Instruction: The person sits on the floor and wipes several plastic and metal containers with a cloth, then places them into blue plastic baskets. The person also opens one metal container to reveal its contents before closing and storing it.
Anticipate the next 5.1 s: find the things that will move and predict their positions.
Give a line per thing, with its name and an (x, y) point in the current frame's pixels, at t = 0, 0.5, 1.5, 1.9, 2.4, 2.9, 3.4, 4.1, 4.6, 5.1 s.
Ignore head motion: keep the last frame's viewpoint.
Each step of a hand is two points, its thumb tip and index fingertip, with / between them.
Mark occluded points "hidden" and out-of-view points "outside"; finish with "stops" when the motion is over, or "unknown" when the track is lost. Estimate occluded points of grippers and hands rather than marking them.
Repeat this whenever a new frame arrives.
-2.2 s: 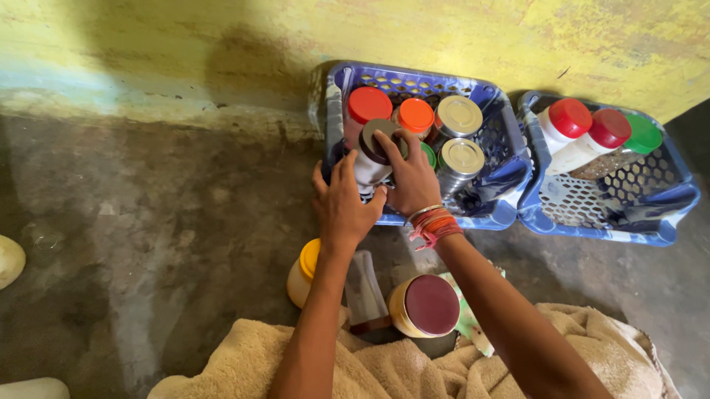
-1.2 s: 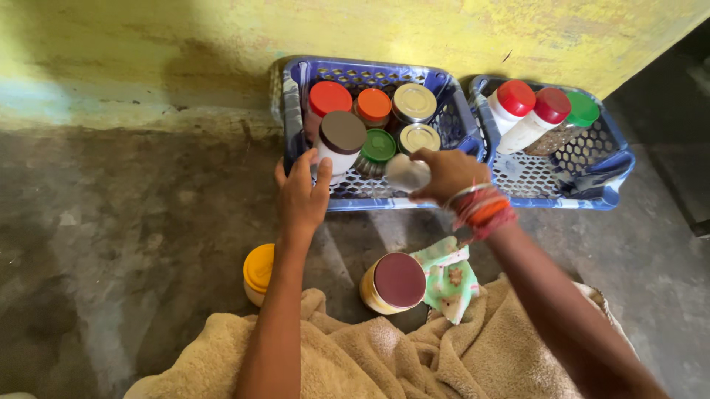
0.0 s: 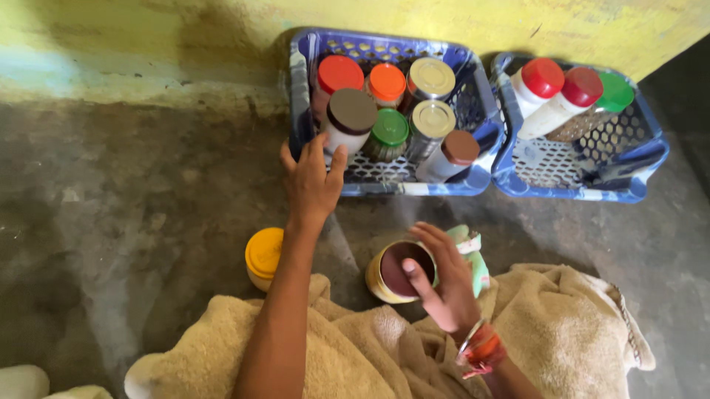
jar with yellow lid: (265, 259) (284, 255) (351, 330) (351, 330) (351, 330) (289, 271) (138, 271) stops
beige jar with maroon lid: (399, 272) (399, 272) (399, 272) (399, 272) (413, 270) (322, 250) (209, 244) stops
small white bottle with red lid: hidden outside outside outside (248, 236) (308, 233) (404, 257) (423, 269) (402, 285) (422, 274)
green and white patterned cloth: (470, 258) (470, 258) (470, 258) (470, 258) (470, 258) (470, 258) (484, 265) (417, 238) (421, 257) (447, 228)
left hand: (342, 151)/(326, 135) (309, 143)/(295, 126) (176, 186)/(167, 163) outside (233, 215)/(205, 167) (295, 201)/(263, 168) (388, 243)/(378, 211) (404, 245)/(389, 223) (393, 258)/(374, 259) (395, 249)/(370, 242)
right hand: (411, 256)/(416, 225) (261, 278)/(264, 229) (334, 296)/(349, 242) (334, 302)/(344, 250) (389, 264)/(401, 238) (307, 279)/(345, 212) (398, 275)/(404, 243) (418, 236)/(411, 233) (417, 251)/(412, 246) (436, 252)/(441, 250)

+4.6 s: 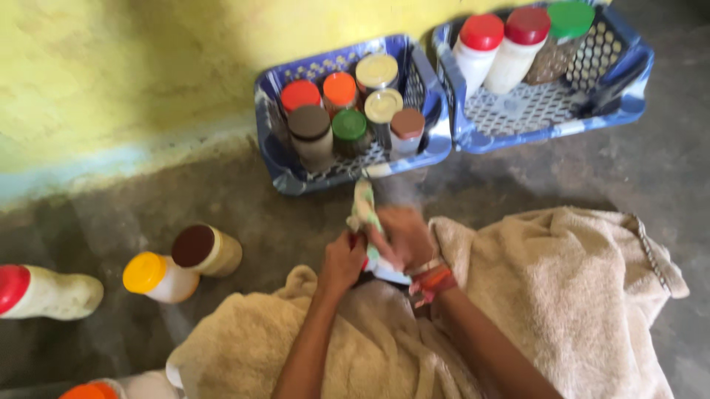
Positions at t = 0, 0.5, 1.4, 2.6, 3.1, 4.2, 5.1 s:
small white bottle with red lid: (366, 250) (363, 235) (328, 222) (387, 249) (396, 249) (381, 235) (368, 220)
green and white patterned cloth: (368, 222) (385, 191) (371, 234) (380, 221) (398, 210) (403, 207) (418, 212)
left hand: (367, 231)/(359, 238) (357, 222)/(341, 222) (340, 216)/(298, 220) (392, 271)/(378, 239) (404, 274)/(383, 225) (396, 254)/(371, 214) (380, 234)/(345, 195)
right hand: (375, 219)/(378, 216) (392, 215)/(401, 213) (374, 235)/(371, 225) (377, 225)/(391, 216) (397, 204)/(402, 210) (402, 203)/(408, 210) (410, 237)/(424, 196)

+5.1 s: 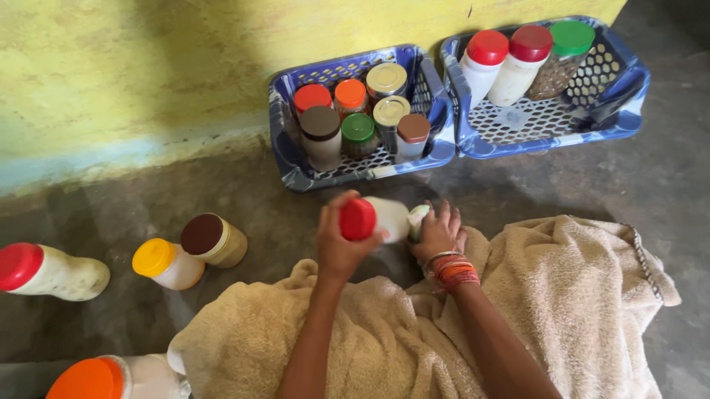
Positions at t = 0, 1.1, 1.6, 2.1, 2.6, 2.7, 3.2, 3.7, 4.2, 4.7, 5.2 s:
white jar with dark grey-brown lid: (322, 136) (322, 136) (322, 136) (322, 136) (322, 136) (322, 136) (315, 123) (305, 129) (300, 117) stops
small white bottle with red lid: (375, 219) (352, 134) (312, 145) (295, 139) (306, 152) (307, 152) (306, 159) (306, 168) (300, 159) stops
green and white patterned cloth: (419, 219) (378, 247) stops
left hand: (383, 237)/(351, 197) (287, 185)/(252, 156) (291, 186)/(255, 158) (302, 193)/(274, 155) (309, 195)/(279, 150) (310, 195)/(281, 150) (320, 184)/(288, 147) (324, 178)/(288, 149) (320, 172)/(282, 145) (304, 169)/(282, 149) (305, 180)/(289, 144)
right hand: (410, 244)/(425, 205) (335, 146)/(372, 112) (301, 160)/(331, 129) (292, 166)/(317, 135) (301, 162)/(326, 110) (304, 155)/(329, 104) (316, 135)/(332, 105) (303, 149)/(319, 104) (285, 131)/(301, 98) (296, 164)/(308, 127) (313, 185)/(315, 134)

